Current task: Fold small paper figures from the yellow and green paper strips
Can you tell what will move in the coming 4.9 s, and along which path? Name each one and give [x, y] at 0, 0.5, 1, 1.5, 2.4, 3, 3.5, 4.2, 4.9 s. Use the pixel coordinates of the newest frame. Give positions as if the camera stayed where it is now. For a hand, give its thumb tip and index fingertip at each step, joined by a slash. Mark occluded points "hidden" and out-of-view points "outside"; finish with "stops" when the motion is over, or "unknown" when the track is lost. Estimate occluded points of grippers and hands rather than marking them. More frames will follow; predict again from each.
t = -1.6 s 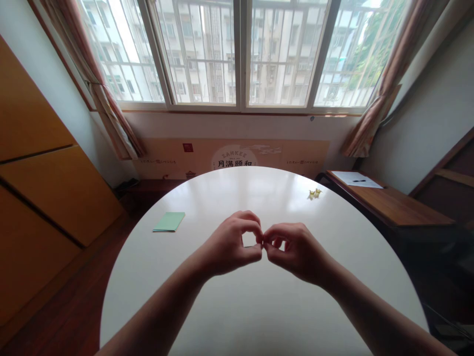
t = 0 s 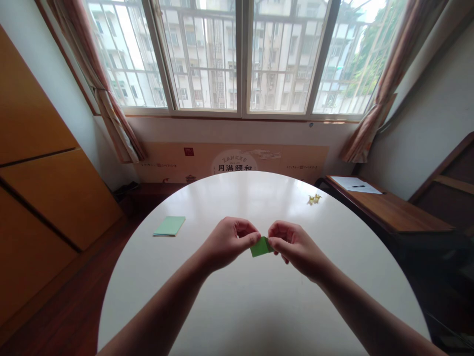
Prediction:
folded green paper figure: [261, 246] [265, 254] [258, 245] [265, 250] [257, 245] [272, 246] [270, 228] [258, 235] [256, 239]
left hand: [260, 238]/[260, 245] [263, 244]/[266, 251] [257, 235]/[258, 243] [261, 248]/[264, 251] [255, 239]/[255, 243] [263, 237]/[264, 241] [259, 224]/[259, 224] [260, 233]/[261, 238] [261, 231]/[259, 241]
right hand: [270, 243]/[272, 245] [271, 248]/[272, 251] [268, 242]/[268, 245] [269, 249]/[267, 251] [286, 248]/[285, 252] [264, 232]/[255, 242] [266, 229]/[272, 231] [264, 234]/[266, 234] [264, 243]/[262, 246]

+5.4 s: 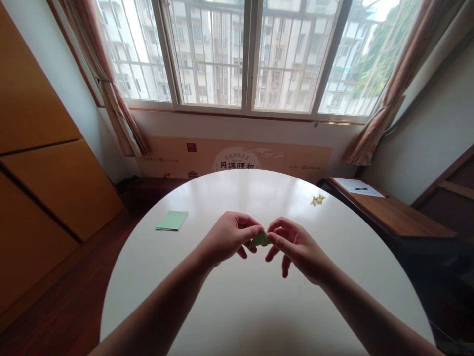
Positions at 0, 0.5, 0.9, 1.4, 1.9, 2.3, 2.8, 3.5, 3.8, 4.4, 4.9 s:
folded green paper figure: [261, 238] [260, 238] [259, 239] [264, 235] [262, 237] [263, 237] [262, 239] [262, 242] [266, 239] [265, 243] [270, 250]
left hand: [264, 230]/[264, 237] [262, 230]/[262, 240] [262, 230]/[264, 238] [261, 218]/[261, 234] [265, 231]/[265, 236] [266, 232]/[265, 237] [266, 230]/[264, 239] [267, 232]/[265, 240] [266, 230]/[266, 242] [268, 235]/[268, 241] [270, 243]/[273, 249]
right hand: [268, 235]/[269, 236] [266, 236]/[269, 236] [266, 236]/[267, 235] [271, 232]/[268, 235] [268, 235]/[267, 237] [270, 238]/[268, 233] [268, 241]/[266, 236] [267, 235]/[267, 240] [269, 233]/[273, 241] [267, 237]/[274, 244] [272, 247]/[274, 248]

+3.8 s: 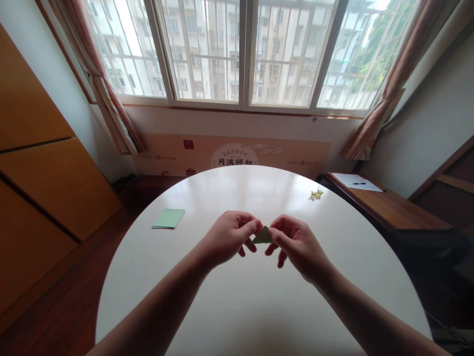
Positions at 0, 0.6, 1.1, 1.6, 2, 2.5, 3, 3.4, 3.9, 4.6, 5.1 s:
folded green paper figure: [263, 235] [262, 239] [268, 246] [268, 249] [258, 231] [259, 238] [262, 233] [263, 235] [258, 241] [266, 249] [262, 238]
left hand: [263, 226]/[263, 237] [265, 231]/[265, 236] [268, 239]/[271, 245] [269, 240]/[270, 246] [257, 224]/[256, 228] [263, 228]/[262, 236] [264, 233]/[260, 240] [265, 236]/[260, 244] [260, 234]/[259, 237] [269, 239]/[267, 246] [260, 230]/[260, 235]
right hand: [266, 229]/[270, 236] [265, 233]/[271, 240] [270, 243]/[271, 244] [277, 251]/[275, 251] [284, 244]/[284, 246] [264, 233]/[264, 241] [265, 228]/[270, 240] [265, 231]/[272, 242] [263, 236]/[264, 240] [266, 241]/[270, 244] [274, 240]/[273, 243]

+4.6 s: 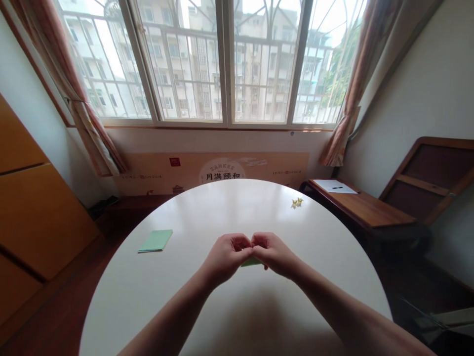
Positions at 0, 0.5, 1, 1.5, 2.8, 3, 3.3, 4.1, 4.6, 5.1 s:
folded green paper figure: [252, 260] [247, 250] [246, 250] [251, 249] [252, 245] [249, 241] [249, 251] [248, 249] stops
left hand: [253, 251]/[252, 257] [245, 244]/[245, 248] [247, 242]/[247, 247] [246, 244]/[247, 248] [246, 242]/[247, 247] [247, 239]/[248, 247] [249, 244]/[250, 248] [244, 244]/[246, 248] [240, 245]/[242, 248] [238, 239]/[242, 243]
right hand: [252, 253]/[255, 255] [259, 252]/[258, 254] [250, 244]/[250, 247] [248, 244]/[248, 246] [250, 239]/[249, 242] [251, 238]/[251, 240] [254, 248]/[253, 248] [247, 246]/[246, 250] [248, 248]/[249, 254] [249, 245]/[251, 249]

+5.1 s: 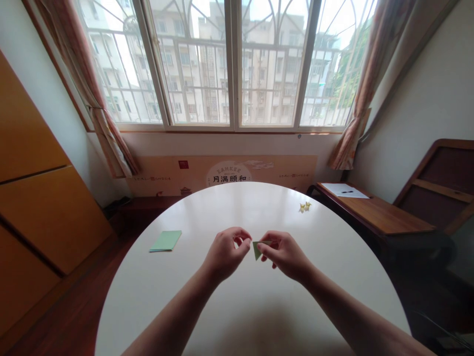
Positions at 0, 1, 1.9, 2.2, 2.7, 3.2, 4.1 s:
folded green paper figure: [258, 249] [257, 239] [256, 245] [257, 245] [261, 242] [260, 239] [256, 240]
left hand: [246, 242]/[250, 246] [254, 236]/[251, 244] [258, 239]/[258, 247] [258, 239]/[259, 248] [257, 241]/[255, 235] [262, 248]/[261, 233] [257, 246]/[263, 243]
right hand: [257, 248]/[259, 252] [261, 239]/[255, 227] [258, 245]/[253, 236] [259, 244]/[254, 235] [264, 243]/[260, 221] [263, 240]/[262, 220] [260, 242]/[255, 234]

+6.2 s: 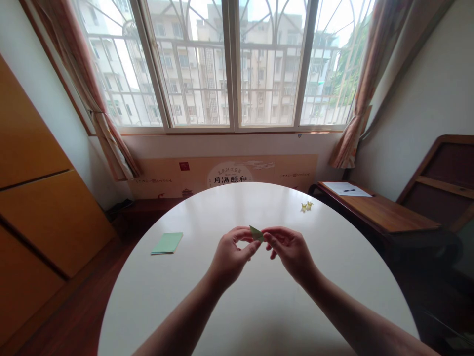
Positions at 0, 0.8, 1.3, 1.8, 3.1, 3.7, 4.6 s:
left hand: [262, 241]/[263, 240] [263, 241]/[264, 240] [257, 238]/[261, 240] [258, 242]/[263, 243] [257, 248]/[265, 241] [256, 246]/[264, 242] [260, 253]/[266, 241]

